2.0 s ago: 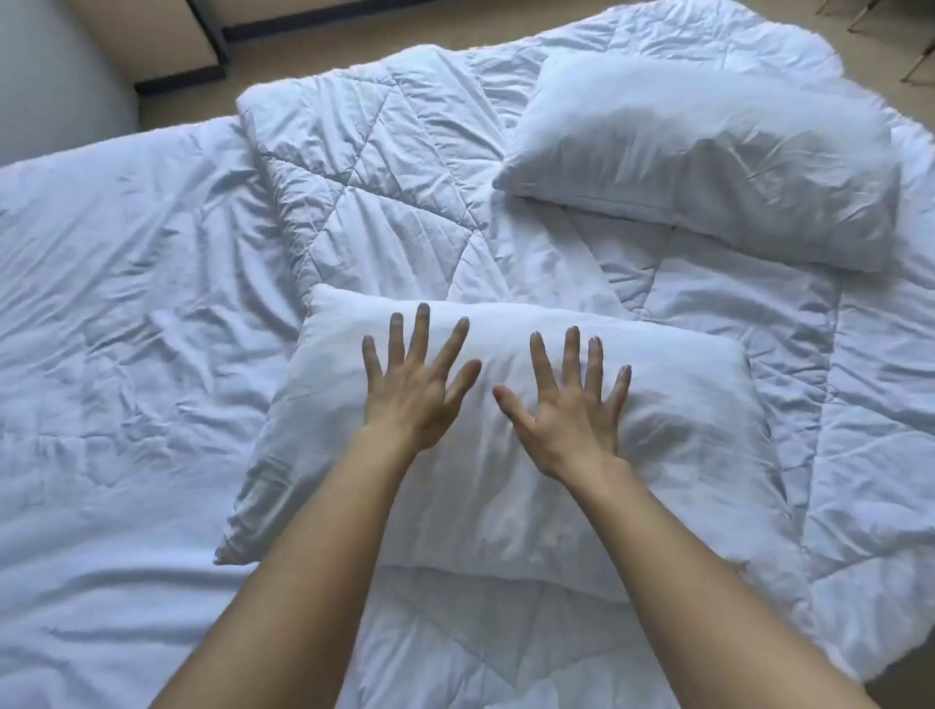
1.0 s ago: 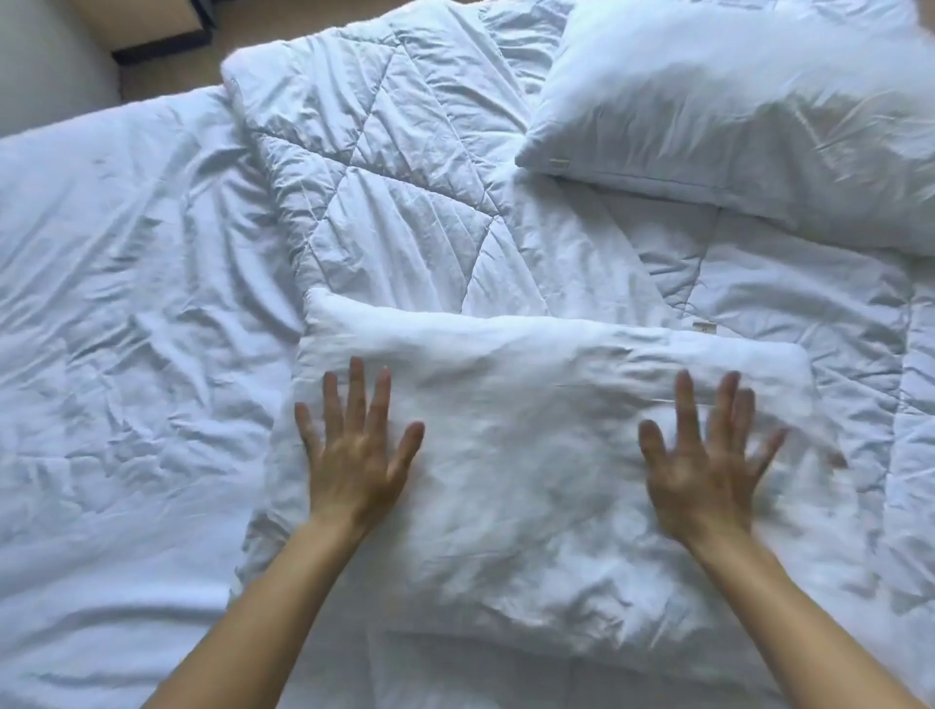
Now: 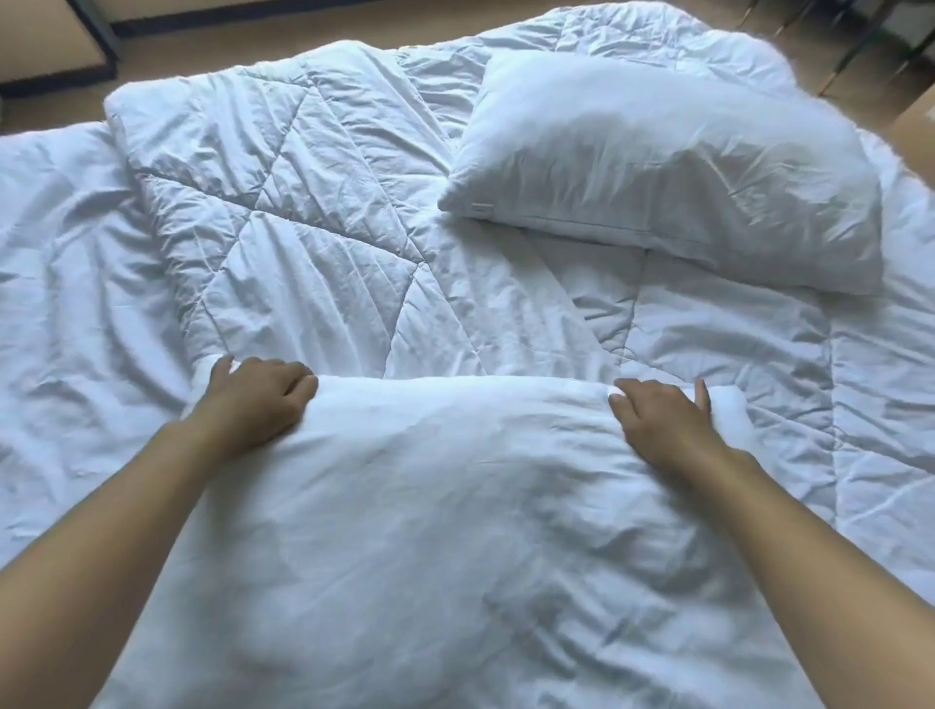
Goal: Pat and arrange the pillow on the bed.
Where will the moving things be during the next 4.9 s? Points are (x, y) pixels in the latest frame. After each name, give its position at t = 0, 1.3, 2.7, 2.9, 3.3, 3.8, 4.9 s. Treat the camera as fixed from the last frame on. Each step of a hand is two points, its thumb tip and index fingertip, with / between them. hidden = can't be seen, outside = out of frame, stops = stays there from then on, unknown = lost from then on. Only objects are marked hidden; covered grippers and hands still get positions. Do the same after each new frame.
white pillow: (467, 563) outside outside hidden hidden hidden hidden
left hand: (307, 379)/(308, 391) outside outside unknown
right hand: (620, 394)/(615, 399) outside outside unknown

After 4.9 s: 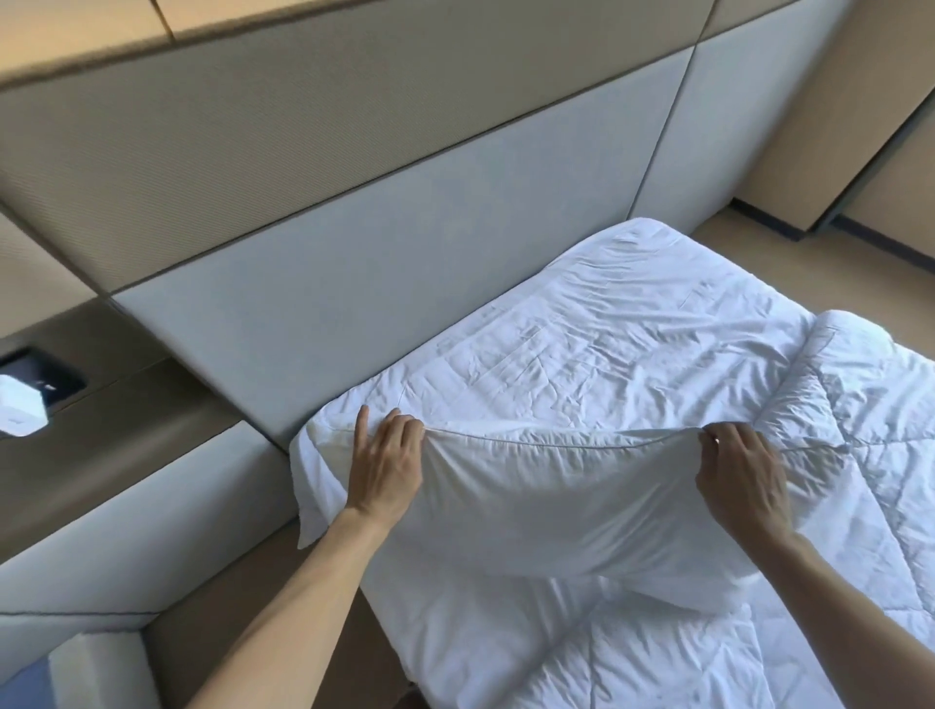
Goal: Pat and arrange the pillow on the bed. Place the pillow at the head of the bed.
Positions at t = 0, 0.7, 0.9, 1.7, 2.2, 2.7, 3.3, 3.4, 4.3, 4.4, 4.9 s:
white pillow: (570, 504) (404, 357) (388, 352) (373, 358) (376, 360) (373, 376) (364, 383) stops
left hand: (403, 437)/(412, 440) (288, 355)/(293, 367) (273, 337)/(275, 341) (269, 369)/(211, 364) (245, 385)/(264, 400) (235, 404)/(217, 418) (338, 400)/(299, 365) (348, 401)/(310, 364) (397, 559)/(386, 453) (413, 628)/(410, 510) outside
right hand: (716, 440)/(716, 441) (507, 256)/(507, 264) (471, 254)/(466, 249) (463, 297)/(484, 290) (498, 254)/(500, 270) (475, 278)/(477, 283) (475, 315)/(493, 289) (473, 326)/(488, 296) (431, 532)/(524, 477) (449, 614)/(560, 565) outside

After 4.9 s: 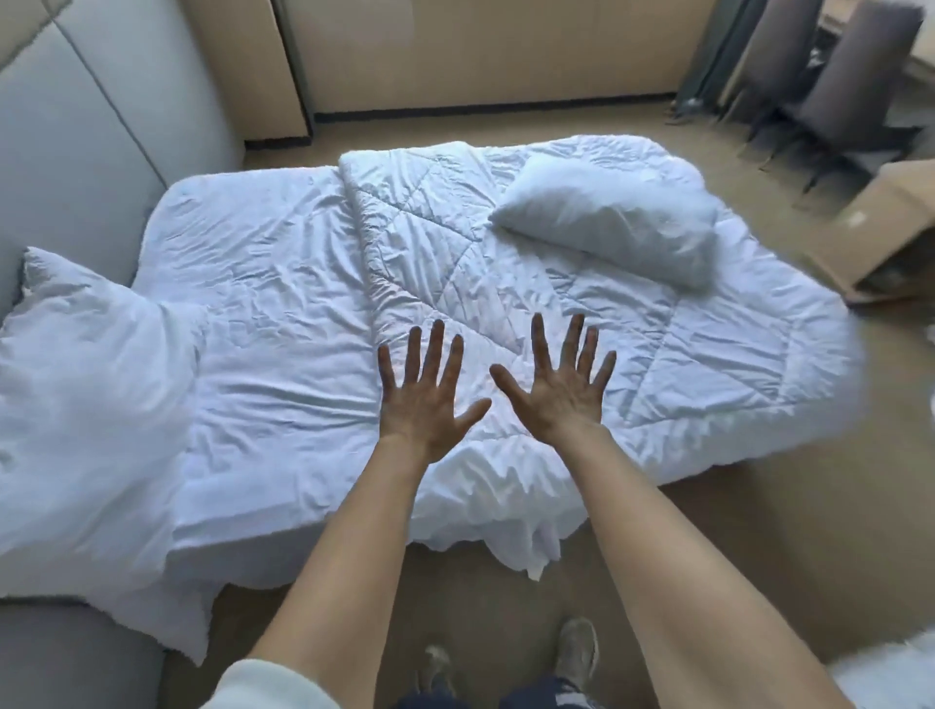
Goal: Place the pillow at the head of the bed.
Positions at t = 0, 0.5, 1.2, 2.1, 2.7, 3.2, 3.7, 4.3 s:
left hand: (486, 396)/(453, 336) (722, 465)/(701, 399) (890, 433)/(870, 381) outside outside outside/(929, 182) (914, 143)/(875, 131) (833, 97)/(800, 90)
right hand: (496, 368)/(541, 317) (749, 445)/(802, 411) (925, 432)/outside outside outside outside (933, 133)/(929, 115) (839, 78)/(827, 63)

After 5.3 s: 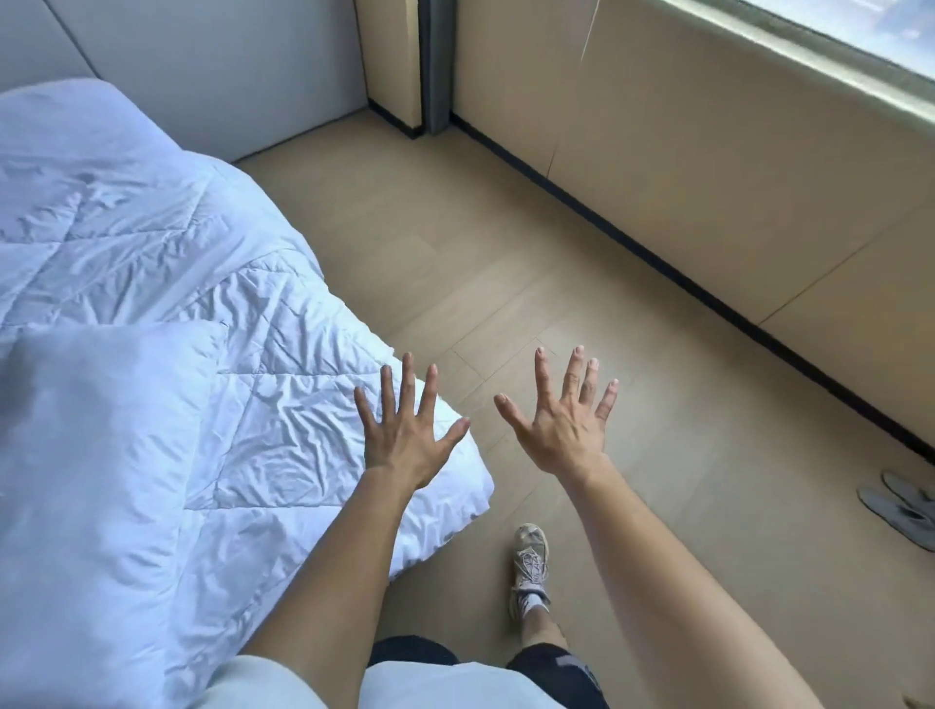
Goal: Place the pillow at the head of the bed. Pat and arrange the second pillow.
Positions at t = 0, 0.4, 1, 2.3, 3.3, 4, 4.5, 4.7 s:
white pillow: (80, 504) (80, 504) (80, 504) (101, 484) (121, 500) (101, 417) (155, 418) (152, 416)
left hand: (463, 414)/(426, 363) (468, 333)/(418, 303) (301, 295)/(244, 307) (57, 605)/(18, 647) outside (39, 513)/(44, 550) (119, 594)/(96, 620) (97, 688)/(80, 671)
right hand: (501, 394)/(546, 348) (499, 301)/(518, 257) (327, 237)/(314, 196) (60, 442)/(34, 421) (2, 443)/(10, 425) (55, 348)/(56, 350) (146, 354)/(131, 350) (137, 330)/(138, 329)

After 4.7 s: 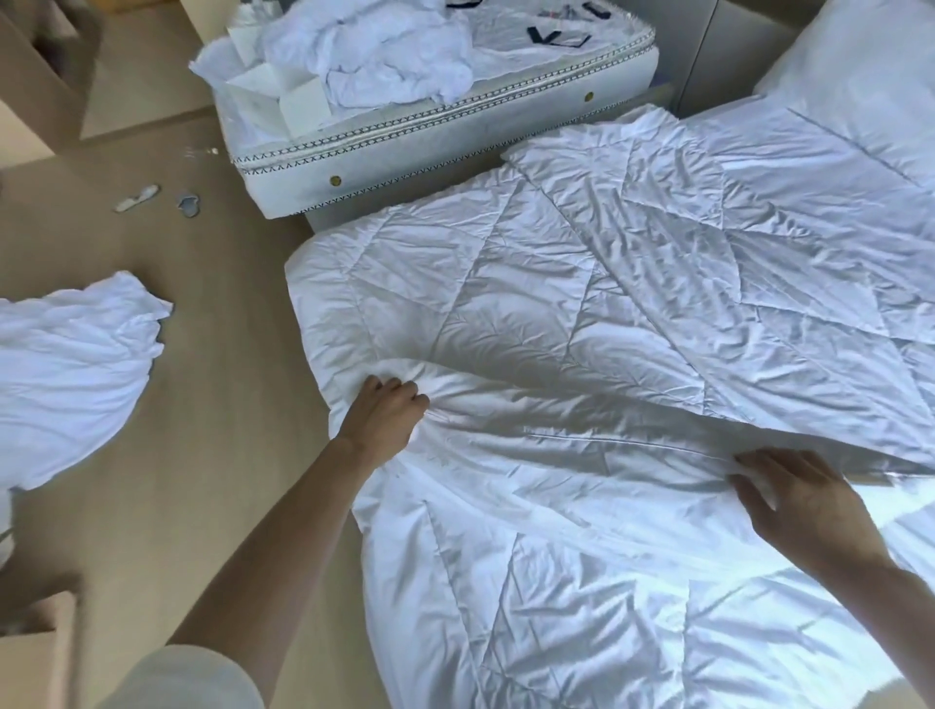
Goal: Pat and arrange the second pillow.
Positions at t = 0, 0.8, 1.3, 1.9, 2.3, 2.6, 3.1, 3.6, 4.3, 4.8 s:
white pillow: (621, 475) (805, 467) outside outside outside outside outside outside outside outside
left hand: (388, 432)/(401, 424) (517, 283)/(515, 293) (867, 368)/(875, 368) outside outside outside outside outside outside outside
right hand: (744, 476)/(749, 467) outside outside outside outside outside outside outside outside outside

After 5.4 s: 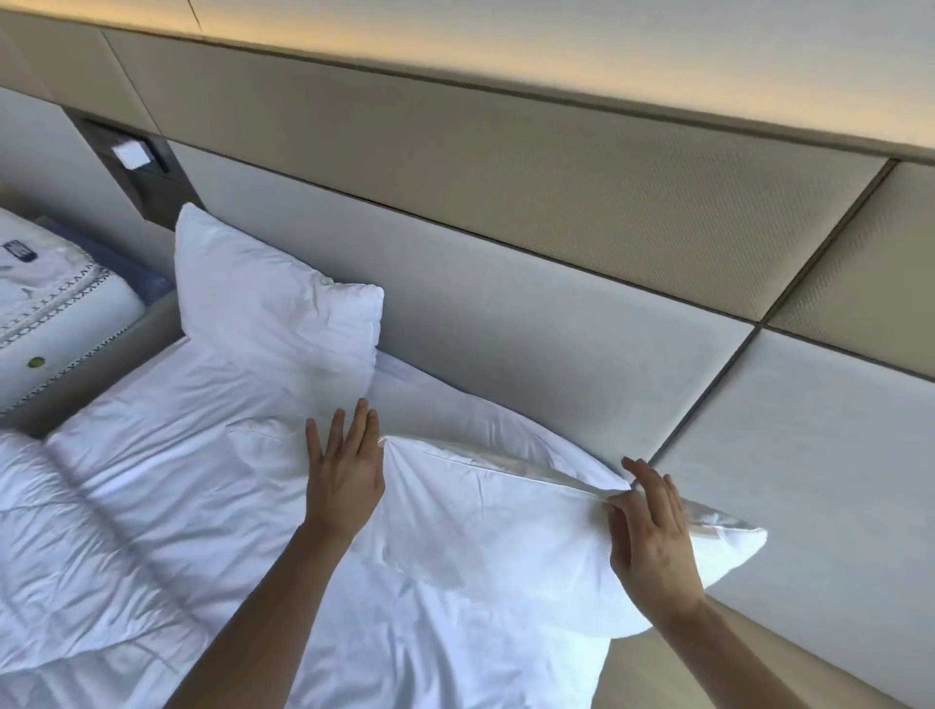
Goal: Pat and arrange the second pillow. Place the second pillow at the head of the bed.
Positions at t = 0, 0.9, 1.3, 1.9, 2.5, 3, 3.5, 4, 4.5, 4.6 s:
white pillow: (497, 526) (543, 417) (548, 419) (557, 422) (484, 387) (488, 389) (504, 421) (541, 430) (556, 432) (558, 431)
left hand: (371, 440)/(361, 422) (481, 354)/(471, 330) unknown
right hand: (626, 507)/(617, 507) (616, 383)/(638, 374) unknown

